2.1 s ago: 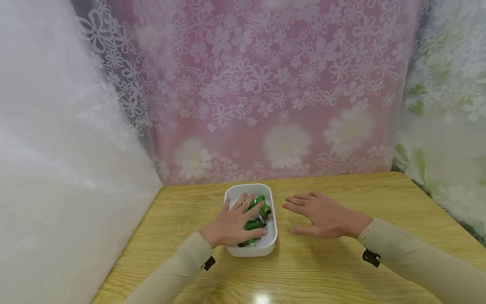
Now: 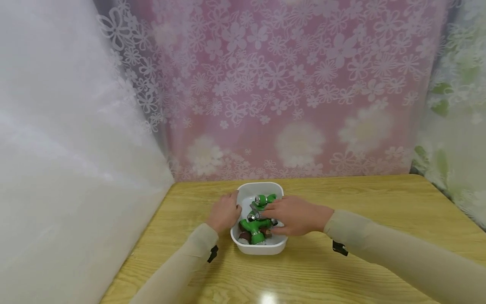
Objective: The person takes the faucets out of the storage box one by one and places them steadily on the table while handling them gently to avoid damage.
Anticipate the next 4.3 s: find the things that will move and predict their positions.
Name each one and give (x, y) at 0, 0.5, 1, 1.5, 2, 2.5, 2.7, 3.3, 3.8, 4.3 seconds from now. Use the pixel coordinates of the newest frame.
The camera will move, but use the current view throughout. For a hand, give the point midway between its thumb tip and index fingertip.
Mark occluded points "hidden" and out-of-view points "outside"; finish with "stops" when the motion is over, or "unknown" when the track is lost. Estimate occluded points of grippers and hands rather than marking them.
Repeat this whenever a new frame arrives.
green faucet: (254, 228) (254, 228) (254, 230) (253, 230) (253, 230) (253, 228) (253, 227) (251, 224) (260, 219) (275, 211)
right hand: (270, 224) (259, 232) (260, 236) (259, 239) (259, 240) (255, 238) (253, 237) (250, 233) (261, 226) (276, 212)

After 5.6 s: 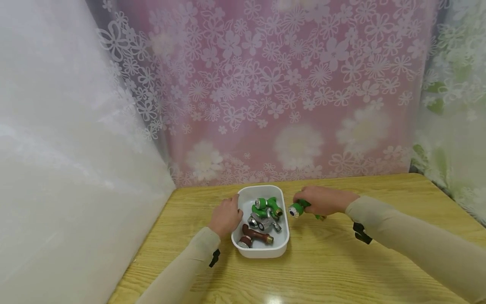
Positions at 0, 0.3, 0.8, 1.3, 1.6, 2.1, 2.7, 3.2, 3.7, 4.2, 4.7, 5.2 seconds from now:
green faucet: (305, 207) (306, 207) (304, 208) (303, 211) (303, 212) (300, 211) (298, 211) stops
right hand: (303, 209) (305, 209) (306, 211) (306, 214) (304, 213) (300, 214) (299, 213) (298, 211) (298, 211) (295, 207) (286, 201) (275, 200)

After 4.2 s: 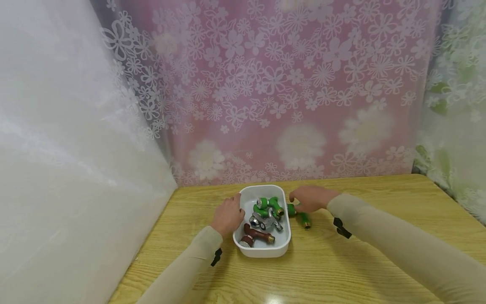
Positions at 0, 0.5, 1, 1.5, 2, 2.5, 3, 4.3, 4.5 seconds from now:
right hand: (297, 207) (288, 201) (277, 200) (270, 199) (267, 199) stops

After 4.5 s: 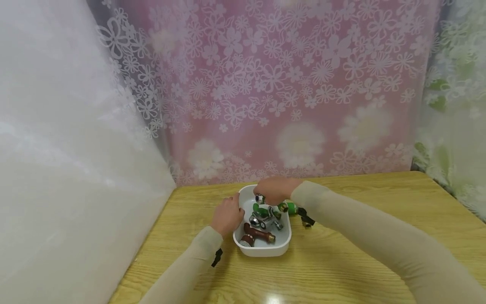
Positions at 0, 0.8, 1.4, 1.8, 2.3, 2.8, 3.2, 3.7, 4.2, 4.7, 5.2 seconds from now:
green faucet: (273, 201) (284, 201) (299, 200) (311, 201) (317, 203) (322, 207) stops
right hand: (266, 199) (276, 200) (290, 199) (301, 199) (309, 203) (314, 206) (317, 207) (319, 209) (323, 210) stops

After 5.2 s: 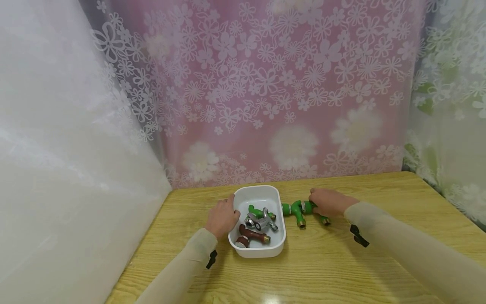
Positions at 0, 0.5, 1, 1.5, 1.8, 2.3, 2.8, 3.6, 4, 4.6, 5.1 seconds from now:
right hand: (317, 210) (316, 210) (314, 207) (304, 203) (294, 205) (277, 210) (264, 216) (264, 226) stops

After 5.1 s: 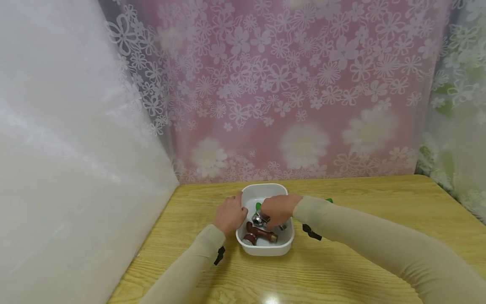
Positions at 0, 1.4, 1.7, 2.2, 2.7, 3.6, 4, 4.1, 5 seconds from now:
silver faucet: (270, 220) (271, 209) (273, 203) (286, 197) (309, 197) (343, 202) (347, 205) stops
right hand: (274, 226) (274, 215) (276, 210) (291, 202) (314, 203) (344, 206) (348, 210) (348, 211) (351, 215)

